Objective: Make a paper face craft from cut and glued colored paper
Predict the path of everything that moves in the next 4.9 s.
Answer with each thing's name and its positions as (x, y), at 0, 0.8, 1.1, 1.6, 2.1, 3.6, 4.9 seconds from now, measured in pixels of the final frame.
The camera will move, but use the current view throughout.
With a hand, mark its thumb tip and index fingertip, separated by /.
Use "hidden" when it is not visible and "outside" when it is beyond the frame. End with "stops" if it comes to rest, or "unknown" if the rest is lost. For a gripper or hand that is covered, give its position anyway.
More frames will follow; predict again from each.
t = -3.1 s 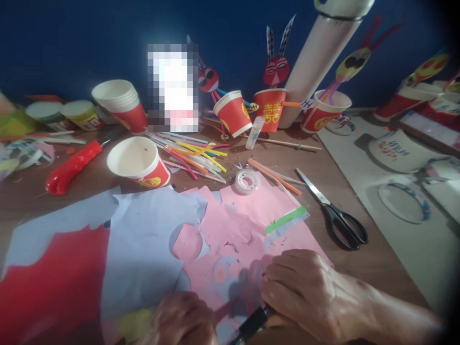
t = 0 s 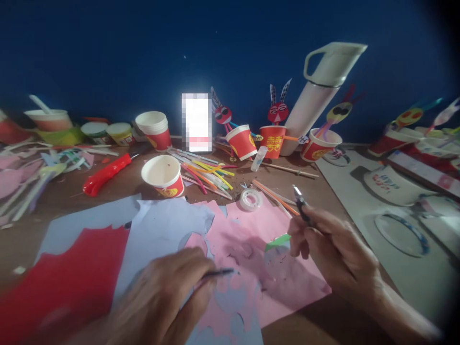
black and clear pen: (316, 228) (350, 312) (300, 312) (286, 292) (273, 296) stops
clear pen cap with black clip: (218, 274) (223, 240) stops
left hand: (209, 278)/(216, 281) (213, 325)/(224, 329) outside/(227, 332) (223, 329)/(226, 326) (226, 331)/(225, 325) (230, 334)/(228, 325) (231, 341)/(227, 326)
right hand: (308, 235)/(300, 212) (342, 322)/(281, 288) (266, 311)/(244, 302) (251, 284)/(249, 283) (247, 285)/(246, 284) (248, 286)/(244, 284) (252, 287)/(246, 283)

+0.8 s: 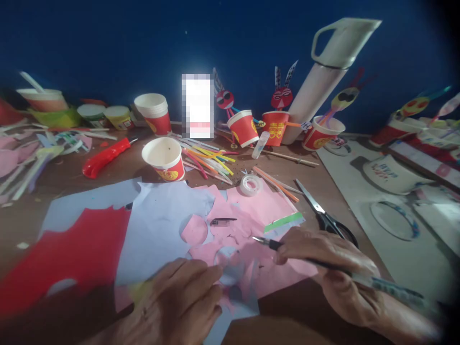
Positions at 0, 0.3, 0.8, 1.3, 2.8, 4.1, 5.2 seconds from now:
black and clear pen: (345, 273) (296, 278) (283, 266) (271, 269) stops
left hand: (213, 294)/(223, 298) (221, 316)/(226, 302) (222, 299)/(224, 297) (225, 301)/(224, 296) (229, 303)/(226, 296) (229, 309)/(225, 297) (228, 300)/(227, 295)
right hand: (337, 281)/(280, 258) (264, 279)/(243, 272) (250, 261)/(248, 259) (245, 261)/(245, 259) (246, 262)/(243, 259) (250, 263)/(245, 259) (250, 264)/(244, 259)

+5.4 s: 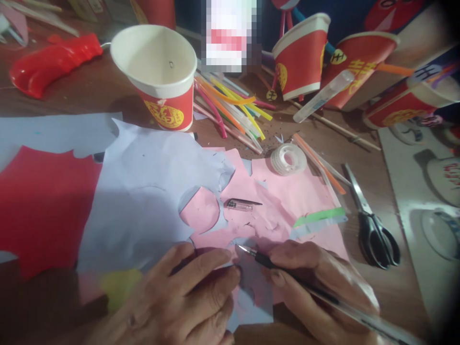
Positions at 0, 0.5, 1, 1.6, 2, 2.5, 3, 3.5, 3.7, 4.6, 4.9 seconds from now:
black and clear pen: (322, 295) (322, 295) (323, 291) (325, 291) (325, 288) (333, 286) (373, 291) (367, 283) (366, 293) (358, 304) (354, 305)
left hand: (247, 328)/(238, 300) (243, 322)/(237, 300) (245, 327)/(238, 301) (241, 319)/(238, 302) (242, 324)/(237, 303) (239, 319)/(238, 303) (238, 316)/(239, 293) (232, 321)/(235, 287) (240, 327)/(241, 290) (248, 331)/(243, 288) (240, 325)/(241, 287)
right hand: (277, 272)/(278, 273) (276, 272)/(277, 270) (278, 267)/(278, 265) (275, 266)/(279, 265) (272, 263)/(274, 260) (284, 266)/(286, 255) (303, 264)/(308, 246) (295, 252)/(297, 240) (291, 258)/(297, 258) (288, 262)/(293, 273) (281, 262)/(289, 272)

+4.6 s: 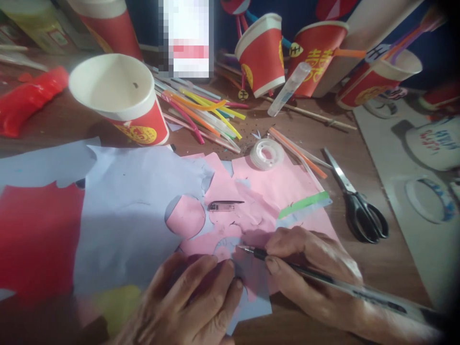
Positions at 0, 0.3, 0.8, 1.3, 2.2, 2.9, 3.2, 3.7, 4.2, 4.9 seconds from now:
black and clear pen: (334, 283) (331, 285) (337, 281) (340, 277) (340, 276) (343, 271) (342, 270) (348, 278) (337, 297) (338, 300)
left hand: (244, 326)/(239, 286) (239, 322)/(237, 285) (237, 319)/(239, 287) (236, 319)/(238, 286) (235, 318)/(238, 287) (237, 321)/(238, 287) (238, 320)/(239, 287) (238, 318)/(240, 286) stops
right hand: (273, 254)/(277, 264) (266, 255)/(274, 263) (266, 250)/(270, 254) (271, 246)/(275, 255) (275, 247)/(279, 259) (278, 244)/(281, 259) (273, 242)/(278, 254) (278, 248)/(278, 251) (270, 260)/(273, 267) (269, 256)/(272, 265)

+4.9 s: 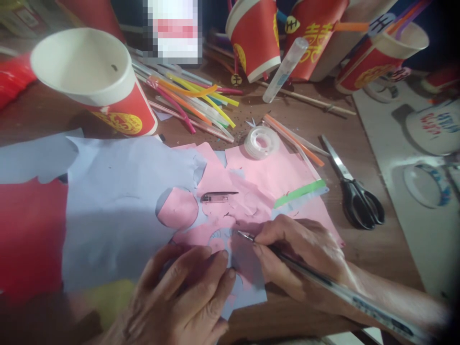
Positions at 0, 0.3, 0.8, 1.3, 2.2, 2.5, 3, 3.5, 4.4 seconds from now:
black and clear pen: (331, 287) (331, 287) (334, 283) (333, 286) (334, 287) (344, 279) (350, 289) (340, 291) (336, 280)
right hand: (263, 245)/(266, 255) (261, 248)/(265, 257) (263, 248)/(267, 255) (263, 248)/(266, 257) (264, 247)/(268, 255) (269, 245)/(274, 253) (269, 252)/(275, 262) (264, 251)/(268, 259) (272, 248)/(270, 236)

